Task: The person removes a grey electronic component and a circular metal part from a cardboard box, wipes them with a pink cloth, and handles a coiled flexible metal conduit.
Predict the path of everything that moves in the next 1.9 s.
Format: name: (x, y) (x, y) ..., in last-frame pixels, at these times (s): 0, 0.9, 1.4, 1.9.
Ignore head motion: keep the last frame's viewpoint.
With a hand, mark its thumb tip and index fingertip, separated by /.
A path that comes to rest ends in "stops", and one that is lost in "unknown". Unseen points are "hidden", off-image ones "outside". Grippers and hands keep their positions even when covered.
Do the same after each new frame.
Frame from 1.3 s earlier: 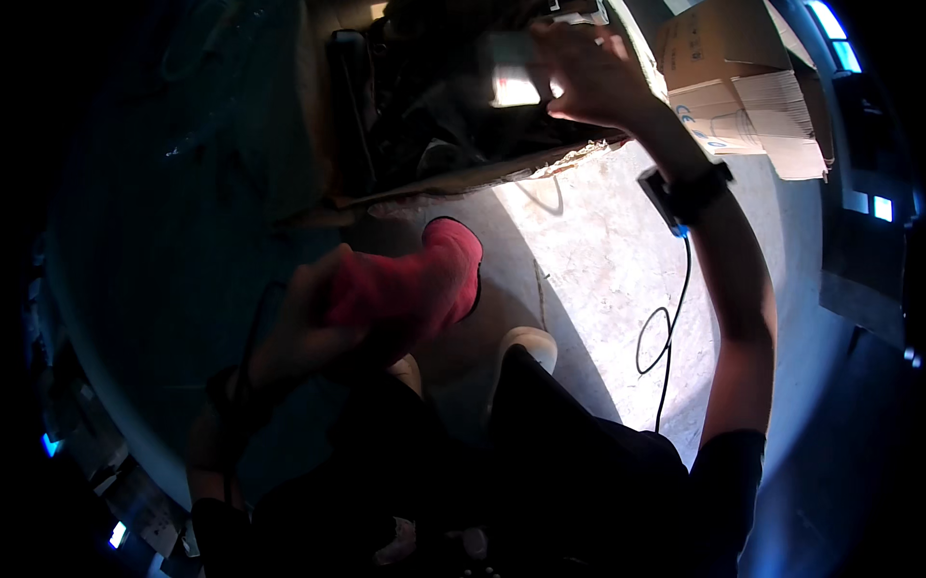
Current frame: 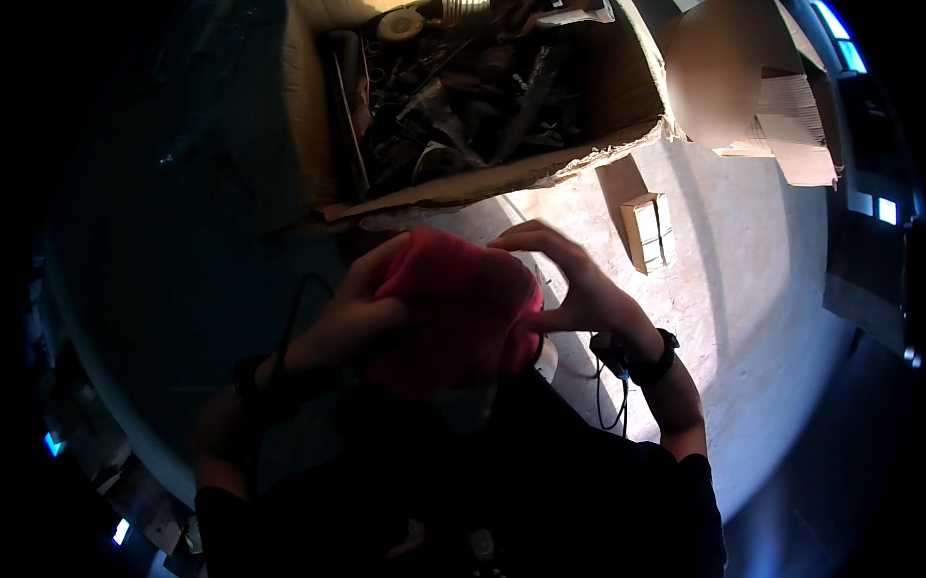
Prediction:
pink cloth with black trim: (456, 311) (636, 256) (662, 257) (670, 288)
left hand: (426, 312)/(448, 246) (207, 42)/(229, 34) (463, 102)/(494, 93) (493, 105)/(521, 93)
right hand: (513, 318)/(502, 251) (650, 321)/(656, 263) (717, 279)/(700, 250) (695, 309)/(709, 288)

